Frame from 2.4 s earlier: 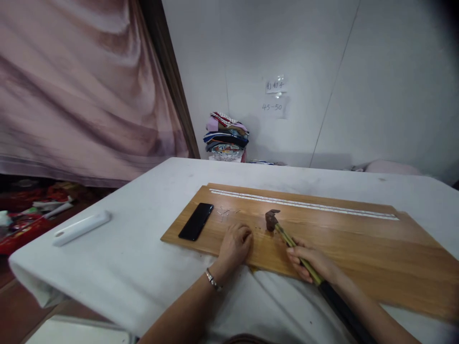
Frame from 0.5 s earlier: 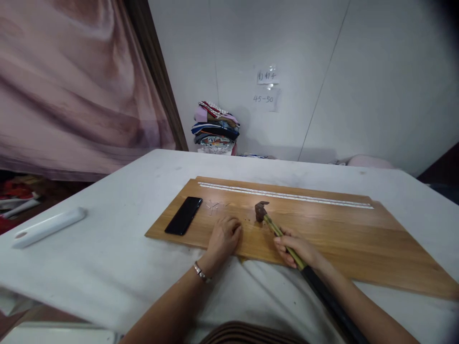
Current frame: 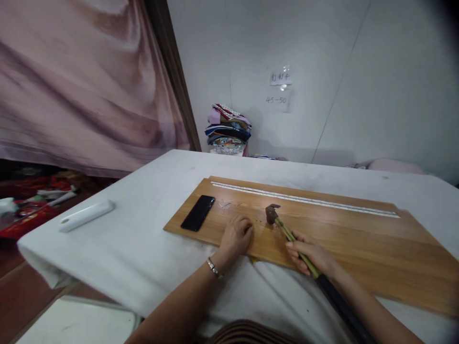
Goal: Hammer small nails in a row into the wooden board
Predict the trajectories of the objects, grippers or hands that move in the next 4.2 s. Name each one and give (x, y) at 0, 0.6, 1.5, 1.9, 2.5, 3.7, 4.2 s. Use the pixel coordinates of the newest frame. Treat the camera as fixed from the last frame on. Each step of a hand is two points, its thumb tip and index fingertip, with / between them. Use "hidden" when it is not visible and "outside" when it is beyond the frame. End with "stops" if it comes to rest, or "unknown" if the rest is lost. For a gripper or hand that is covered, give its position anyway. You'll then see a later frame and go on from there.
right hand: (286, 244)/(290, 244) (286, 243)/(291, 243) (287, 243)/(283, 237) (287, 242)/(286, 237) (286, 243)/(287, 240) (287, 242)/(289, 240) (287, 242)/(283, 237)

